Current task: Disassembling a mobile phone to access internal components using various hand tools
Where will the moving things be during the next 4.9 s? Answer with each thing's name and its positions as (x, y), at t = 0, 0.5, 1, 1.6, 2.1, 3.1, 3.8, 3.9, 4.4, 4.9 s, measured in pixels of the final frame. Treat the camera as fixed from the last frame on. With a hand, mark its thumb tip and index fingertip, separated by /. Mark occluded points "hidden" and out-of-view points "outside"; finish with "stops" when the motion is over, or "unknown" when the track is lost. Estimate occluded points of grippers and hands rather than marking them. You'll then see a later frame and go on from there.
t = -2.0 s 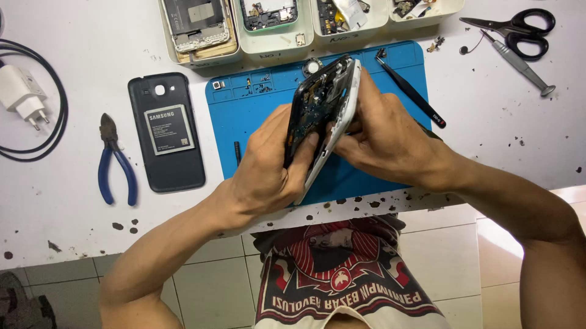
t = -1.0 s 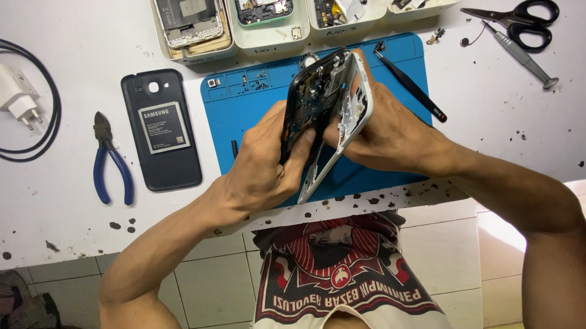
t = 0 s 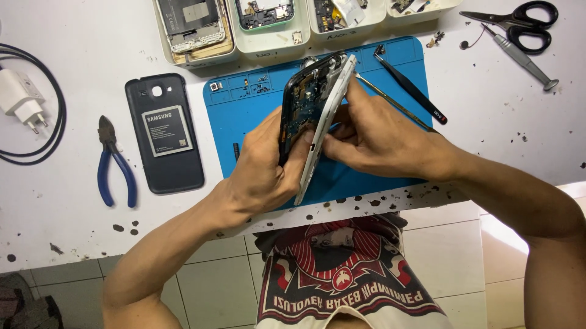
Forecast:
black phone body with exposed blue circuit board: (307, 111) (316, 123) (317, 122) (314, 121) (301, 115) (280, 109) (291, 132) (290, 137) (304, 147) (321, 147)
white plastic phone midframe: (326, 126) (340, 129) (337, 129) (339, 127) (367, 126) (402, 81) (402, 80) (402, 80) (407, 77) (407, 77)
left hand: (310, 134)/(318, 124) (320, 146)/(319, 108) (320, 147)/(316, 110) (316, 144)/(322, 125) (297, 136)/(302, 141) (284, 115)/(273, 83) (285, 124)/(263, 62) (282, 126)/(261, 68) (296, 129)/(271, 91) (315, 134)/(291, 90)
right hand: (315, 144)/(313, 100) (315, 153)/(312, 122) (315, 147)/(314, 116) (314, 135)/(330, 146) (332, 135)/(328, 118) (364, 107)/(334, 65) (365, 113)/(330, 76) (364, 111)/(330, 77) (367, 109)/(339, 73) (366, 106)/(339, 69)

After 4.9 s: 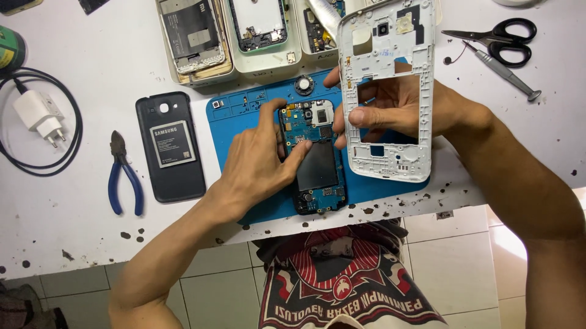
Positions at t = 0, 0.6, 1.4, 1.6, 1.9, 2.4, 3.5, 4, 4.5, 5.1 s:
white plastic phone midframe: (387, 91) (378, 96) (363, 91) (309, 106) (305, 106) (298, 99) stops
left hand: (308, 144)/(286, 104) (311, 141)/(285, 106) (261, 108)/(271, 89) (251, 112)/(275, 92) (276, 125)/(279, 112) (266, 116)/(270, 105) (261, 115)/(267, 101) stops
right hand: (351, 118)/(326, 85) (348, 119)/(322, 85) (347, 110)/(329, 73) (337, 120)/(331, 89) (335, 124)/(329, 94) (342, 125)/(327, 93) (341, 122)/(326, 100) (341, 122)/(325, 100) (341, 121)/(325, 102) (338, 118)/(323, 106)

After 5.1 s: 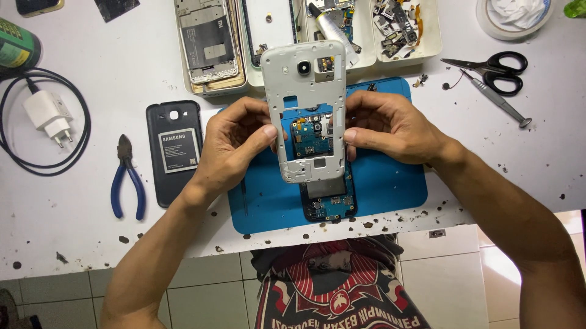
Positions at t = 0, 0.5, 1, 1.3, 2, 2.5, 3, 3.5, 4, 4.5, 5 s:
white plastic phone midframe: (306, 111) (305, 113) (306, 113) (306, 114) (312, 118) (297, 133) (294, 133) (267, 142) (240, 158) (254, 159) (260, 171)
left hand: (273, 127)/(279, 117) (274, 127)/(280, 117) (276, 128)/(281, 116) (277, 126)/(283, 116) (316, 174)/(280, 87) (290, 189)/(308, 115) (281, 190)/(312, 113) (263, 141)/(256, 107) (232, 159)/(215, 126) (241, 161)/(227, 132) (247, 185)/(238, 148)
right hand: (345, 134)/(331, 123) (346, 134)/(330, 123) (346, 135)/(330, 124) (345, 135)/(329, 124) (341, 155)/(329, 128) (341, 148)/(331, 126) (339, 125)/(336, 97) (385, 119)/(381, 97) (416, 127)/(415, 101) (317, 224)/(318, 184) (289, 232)/(277, 203)

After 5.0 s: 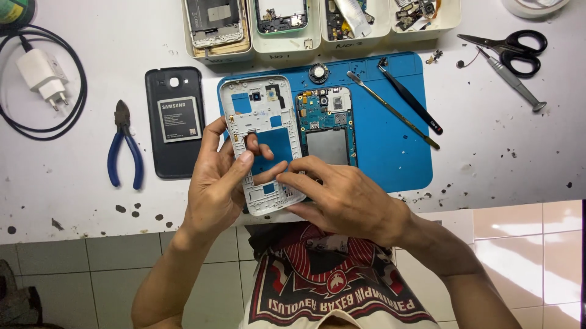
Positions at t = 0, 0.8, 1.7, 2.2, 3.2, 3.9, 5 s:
white plastic phone midframe: (263, 144) (288, 141) (255, 149) stops
blue-handled cutting pliers: (124, 135) (124, 135) (124, 135) (124, 135) (124, 135) (122, 137) (363, 215)
small thin black screwdriver: hidden (243, 154) (225, 134) (236, 132) stops
left hand: (250, 154)/(242, 116) (247, 165)/(229, 136) (227, 144)/(205, 128) (234, 144)/(221, 124) (118, 153)/(120, 154) (140, 168)/(104, 144) (367, 229)/(363, 224)
right hand: (290, 207)/(280, 176) (293, 212)/(293, 177) (269, 211)/(262, 177) (266, 208)/(267, 182) (473, 152)/(474, 157) (443, 166)/(453, 166) (370, 228)/(373, 218)

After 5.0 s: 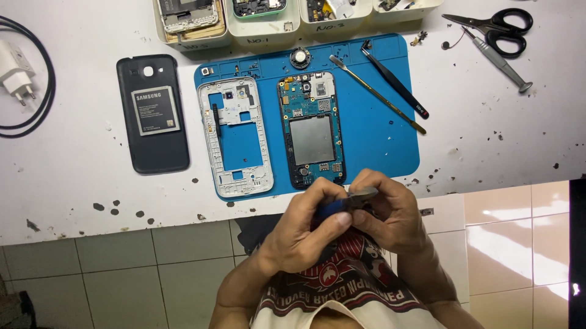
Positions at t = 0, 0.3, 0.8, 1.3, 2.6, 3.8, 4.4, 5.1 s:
blue-handled cutting pliers: (346, 202) (350, 204) (369, 208) (362, 210) (380, 154) (355, 186) (366, 193) (368, 197)
left hand: (348, 216)/(345, 211) (350, 216)/(354, 208) (367, 218)/(367, 199) (359, 223)/(353, 210) (323, 185)/(323, 171) (351, 187)/(321, 153) (359, 196)/(343, 177) (361, 200)/(346, 177)
right hand: (353, 215)/(356, 205) (361, 219)/(360, 193) (380, 221)/(358, 196) (368, 222)/(360, 229) (380, 186)/(392, 175) (384, 198)/(380, 215) (370, 207)/(368, 191) (370, 206)/(368, 195)

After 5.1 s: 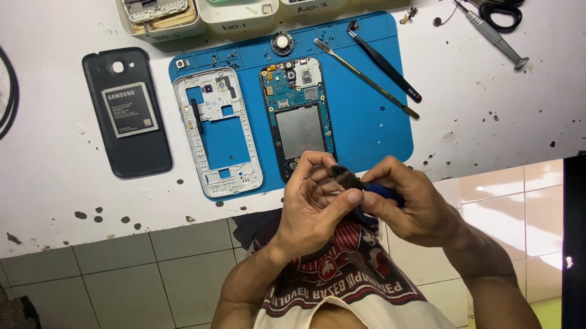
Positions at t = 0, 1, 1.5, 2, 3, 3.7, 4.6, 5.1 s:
blue-handled cutting pliers: (363, 187) (339, 166) (336, 163) (360, 168) (361, 141) stops
left hand: (355, 192)/(338, 168) (335, 168)/(341, 185) (331, 163)/(334, 182) (354, 180)/(363, 173) (323, 168)/(320, 154) (324, 170)/(323, 155) (315, 173)/(332, 149) (314, 176)/(332, 150)
right hand: (364, 197)/(362, 185) (347, 172)/(344, 170) (343, 169)/(340, 170) (347, 186)/(350, 138) (363, 184)/(359, 119) (365, 165)/(364, 124) (358, 154)/(376, 134) (359, 155)/(375, 132)

